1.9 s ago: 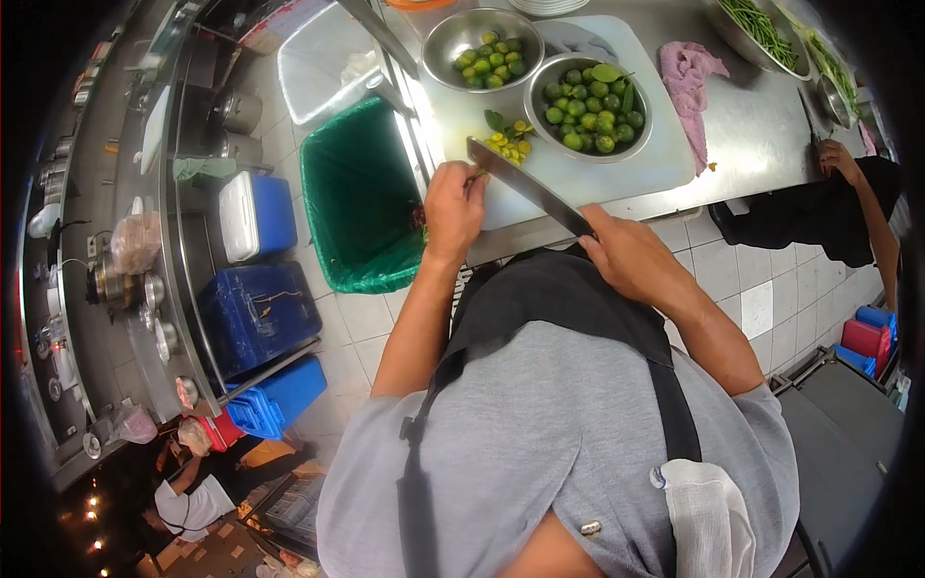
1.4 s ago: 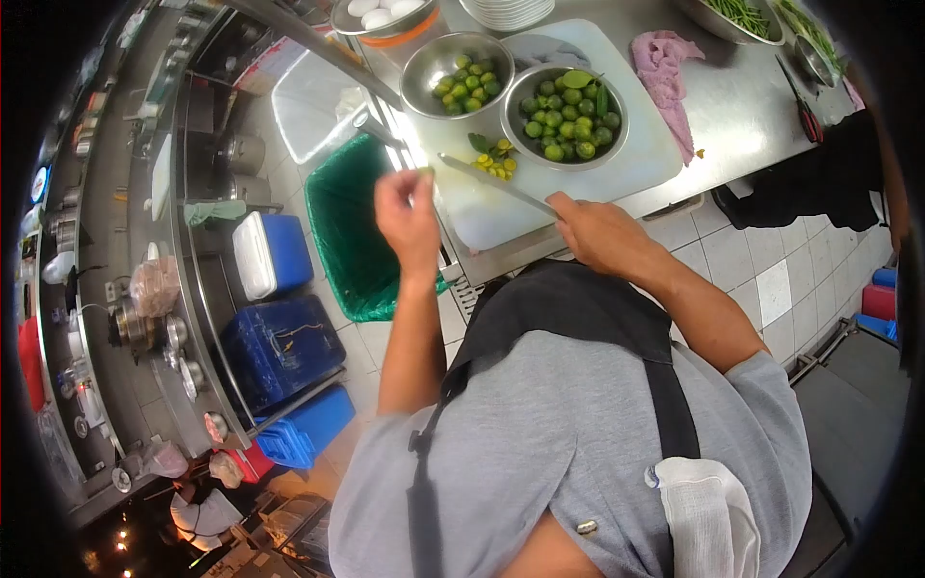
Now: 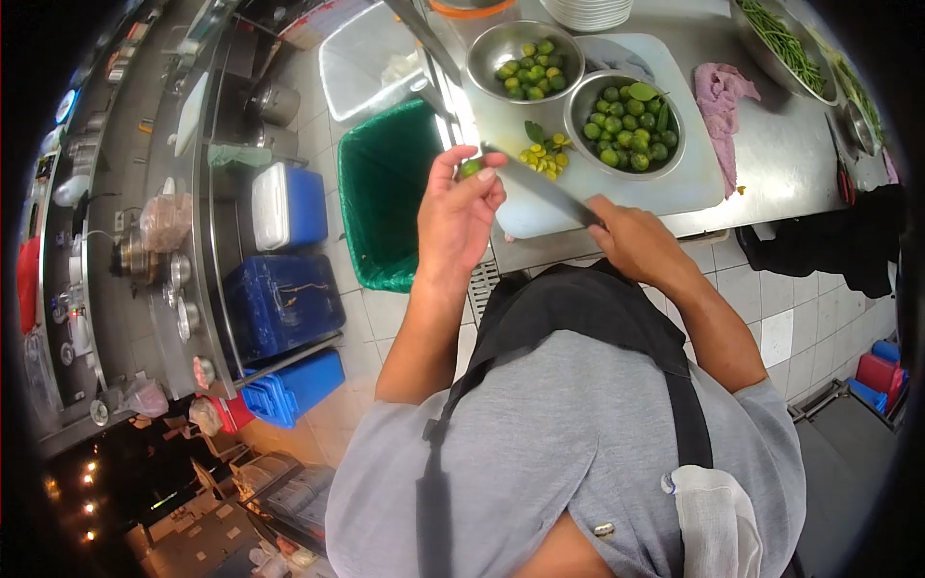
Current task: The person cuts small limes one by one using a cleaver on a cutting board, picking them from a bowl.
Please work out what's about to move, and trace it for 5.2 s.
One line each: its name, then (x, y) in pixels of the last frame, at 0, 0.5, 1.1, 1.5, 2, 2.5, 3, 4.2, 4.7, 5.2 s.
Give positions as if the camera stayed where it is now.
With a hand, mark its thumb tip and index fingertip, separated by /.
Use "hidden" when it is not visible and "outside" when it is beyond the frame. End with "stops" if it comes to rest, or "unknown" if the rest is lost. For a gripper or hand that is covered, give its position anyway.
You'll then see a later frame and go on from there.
steel cleaver: (549, 191) (559, 178) (556, 177) (561, 194) (543, 196) (562, 185) (577, 197) (568, 154) (557, 205) (537, 185)
small green lime: (470, 169) (495, 194) (511, 187) (513, 189) (510, 187) (475, 82) hidden hidden hidden hidden
left hand: (481, 171)/(468, 149) (506, 203)/(491, 176) (517, 195)/(512, 178) (514, 197)/(511, 184) (515, 195)/(508, 184) (481, 83)/(466, 76) (621, 117)/(617, 102) (515, 198)/(506, 187) (513, 196)/(505, 187) (506, 199)/(498, 191)
right hand: (595, 229)/(596, 210) (601, 224)/(605, 208) (600, 226)/(605, 208) (606, 241)/(608, 223) (588, 242)/(589, 226) (606, 232)/(607, 214) (615, 240)/(611, 222) (618, 213)/(620, 190) (605, 254)/(606, 231) (581, 225)/(583, 209)

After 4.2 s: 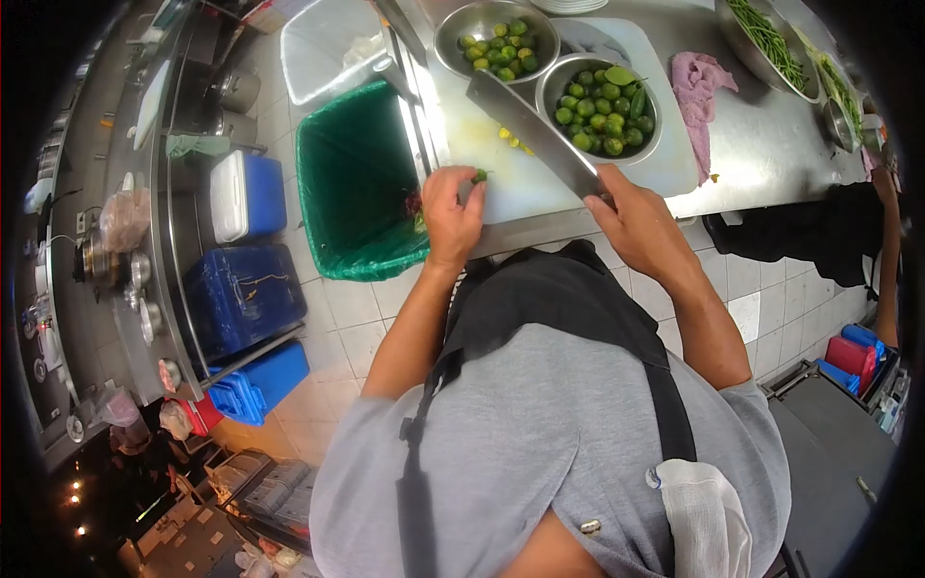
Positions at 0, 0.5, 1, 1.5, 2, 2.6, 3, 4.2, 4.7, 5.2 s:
steel cleaver: (541, 137) (527, 190) (505, 169) (524, 178) (534, 185) (533, 145) (525, 178) (529, 175) (530, 183) (512, 205)
small green lime: (480, 175) (476, 172) (472, 181) (487, 46) hidden hidden hidden hidden hidden hidden
small green lime: hidden hidden hidden hidden (618, 118) (478, 170) (477, 172) hidden hidden hidden
left hand: (481, 183)/(472, 172) (479, 180)/(471, 171) (471, 184)/(464, 176) (497, 48)/(490, 37) (618, 131)/(616, 116) (481, 177)/(475, 159) (480, 180)/(475, 165) (583, 112)/(585, 93) (587, 113)/(593, 99) (500, 104)/(510, 81)
right hand: (592, 200)/(594, 176) (578, 242)/(579, 218) (552, 211)/(553, 194) (573, 226)/(574, 211) (575, 232)/(571, 213) (581, 199)/(583, 178) (578, 229)/(579, 208) (577, 225)/(571, 205) (577, 224)/(570, 208) (562, 239)/(558, 216)

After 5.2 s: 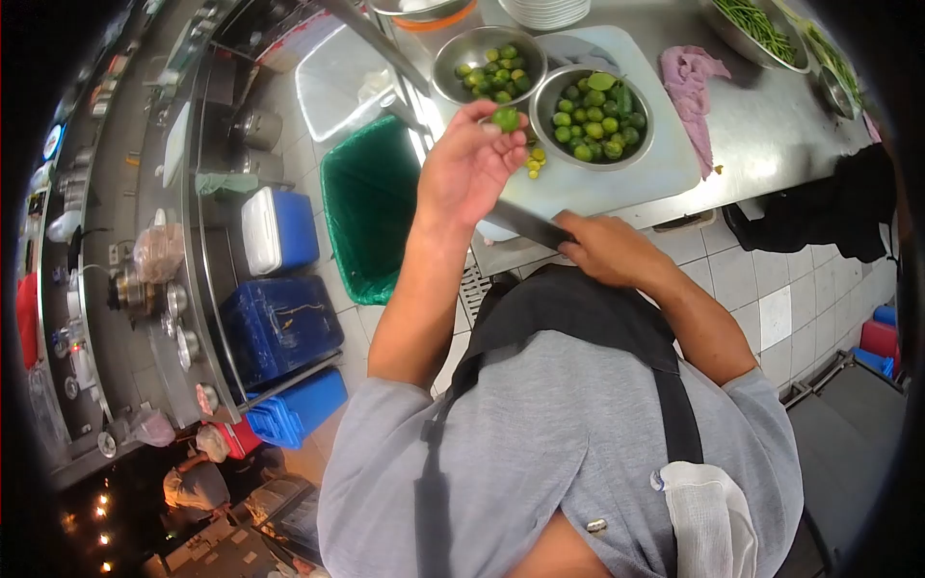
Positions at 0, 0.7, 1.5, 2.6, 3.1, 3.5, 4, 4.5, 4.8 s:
steel cleaver: (517, 220) (529, 191) (523, 177) (542, 190) (532, 191) (529, 179) (539, 187) (512, 183) (526, 178)
small green lime: (506, 120) (488, 187) (483, 191) hidden hidden hidden hidden hidden hidden
small green lime: hidden hidden hidden hidden (564, 110) (484, 173) (490, 186) (491, 189) (469, 174)
left hand: (487, 126)/(493, 104) (489, 198)/(485, 186) (486, 201)/(476, 187) (603, 112)/(602, 91) (546, 112)/(555, 85) (487, 180)/(477, 165) (492, 194)/(485, 180) (492, 196)/(486, 182) (472, 179)/(460, 170)
right hand: (567, 247)/(562, 225) (579, 235)/(580, 214) (570, 215)/(572, 199) (585, 227)/(578, 210) (582, 229)/(575, 213) (577, 220)/(577, 200) (587, 233)/(590, 213) (558, 221)/(563, 206) (573, 220)/(574, 203)

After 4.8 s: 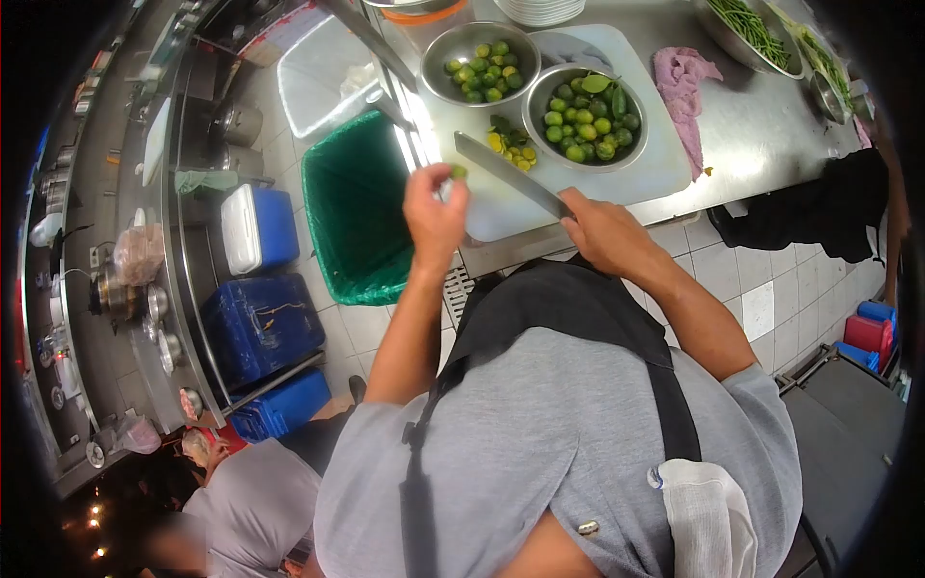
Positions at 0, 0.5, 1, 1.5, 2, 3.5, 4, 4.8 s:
small green lime: hidden hidden (568, 119) (481, 178) (479, 193) hidden hidden hidden
small green lime: hidden hidden hidden hidden hidden hidden (594, 110) (476, 194)
left hand: (461, 179)/(449, 170) (578, 117)/(572, 113) (557, 126)/(565, 97) (483, 188)/(470, 175) (481, 201)/(474, 190) (519, 75)/(513, 58) (588, 117)/(595, 93) (481, 201)/(472, 188)

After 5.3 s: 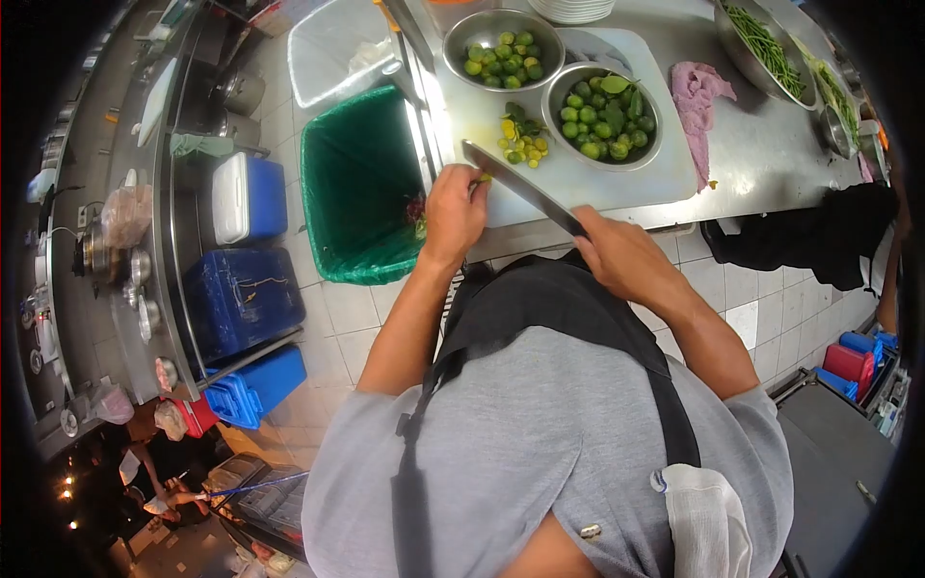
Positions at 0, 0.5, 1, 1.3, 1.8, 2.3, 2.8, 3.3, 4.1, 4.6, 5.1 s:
steel cleaver: (526, 189) (525, 172) (535, 185) (534, 187) (525, 169) (526, 165) (528, 164) (522, 165) (538, 173) (544, 193) (532, 170)
small green lime: (483, 178) (451, 86) hidden hidden hidden hidden hidden hidden hidden hidden hidden
small green lime: hidden hidden hidden (586, 92) (468, 140) (480, 167) (483, 184) (445, 182) (490, 177) (486, 175) (470, 161)
left hand: (485, 184)/(478, 174) (453, 88)/(441, 84) (589, 120)/(595, 107) (574, 92)/(587, 72) (443, 149)/(456, 127) (482, 182)/(467, 154) (485, 193)/(483, 167) (433, 200)/(431, 159) (493, 185)/(489, 171) (488, 182)/(482, 167) (473, 167)/(462, 157)
right hand: (579, 241)/(580, 222) (571, 220)/(574, 207) (579, 231)/(574, 214) (572, 233)/(570, 216) (571, 213)/(573, 195) (571, 214)/(575, 196) (572, 214)/(576, 198) (569, 215)/(573, 194) (584, 223)/(587, 205) (594, 247)/(594, 225) (578, 214)/(581, 201)

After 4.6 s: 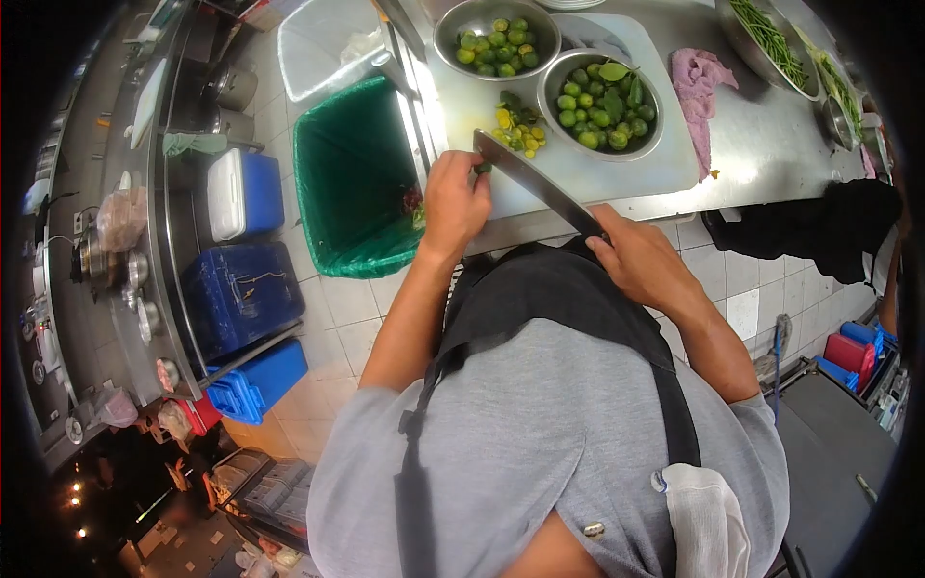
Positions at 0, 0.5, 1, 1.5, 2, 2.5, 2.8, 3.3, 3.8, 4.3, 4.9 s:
steel cleaver: (541, 185) (528, 161) (529, 166) (537, 173) (521, 160) (529, 169) (531, 180) (521, 161) (535, 169) (540, 173) (526, 162)
small green lime: (481, 166) (464, 153) hidden hidden hidden hidden hidden hidden hidden hidden hidden
small green lime: hidden hidden hidden (606, 99) (453, 147) (478, 164) (474, 164) (458, 155) hidden hidden hidden
small green lime: hidden hidden hidden hidden hidden hidden hidden hidden hidden (606, 124) (482, 173)
left hand: (483, 173)/(477, 159) (467, 159)/(455, 149) (571, 72)/(571, 60) (603, 110)/(610, 86) (459, 158)/(442, 139) (478, 176)/(475, 162) (478, 169)/(471, 157) (460, 156)/(447, 151) (573, 73)/(561, 64) (597, 136)/(609, 115) (487, 178)/(486, 162)
right hand: (593, 241)/(593, 218) (577, 206)/(579, 193) (573, 218)/(573, 201) (583, 220)/(577, 201) (573, 212)/(573, 191) (579, 220)/(582, 200) (588, 233)/(590, 213) (570, 208)/(572, 192) (577, 219)/(578, 202) stops

